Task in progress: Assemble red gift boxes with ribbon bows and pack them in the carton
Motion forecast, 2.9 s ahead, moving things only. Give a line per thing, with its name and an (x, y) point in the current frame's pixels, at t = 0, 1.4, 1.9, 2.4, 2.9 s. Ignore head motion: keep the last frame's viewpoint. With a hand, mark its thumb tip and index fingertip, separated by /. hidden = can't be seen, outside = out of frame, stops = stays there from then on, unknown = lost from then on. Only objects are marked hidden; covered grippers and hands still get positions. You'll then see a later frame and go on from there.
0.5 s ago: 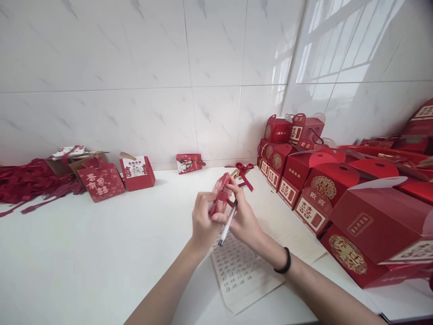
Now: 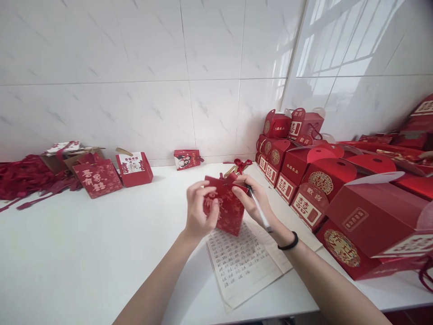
clear pen with black grip: (258, 208) (246, 219) (248, 218) (250, 217) (260, 216)
red floral gift box with red ribbon: (225, 206) (226, 223) (227, 224) stops
left hand: (215, 201)/(216, 190) (226, 194)/(225, 185) (222, 199)/(232, 194) stops
right hand: (234, 187)/(232, 185) (229, 198)/(234, 198) (230, 197)/(236, 197) (232, 197)/(234, 195) (231, 200)/(245, 199)

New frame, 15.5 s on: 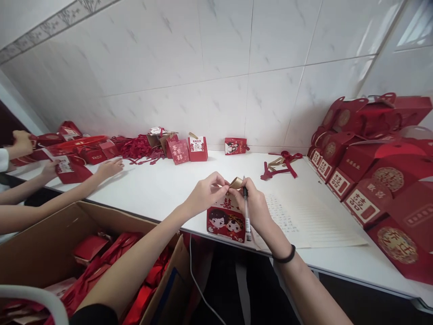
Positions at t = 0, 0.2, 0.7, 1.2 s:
clear pen with black grip: (247, 211) (246, 212) (238, 218) (248, 219)
left hand: (227, 187)/(221, 187) (227, 190)/(224, 189) (227, 192)/(238, 185) (227, 196)/(238, 184)
right hand: (232, 187)/(239, 191) (229, 188)/(239, 193) (234, 195)/(236, 201) (238, 197)/(244, 202)

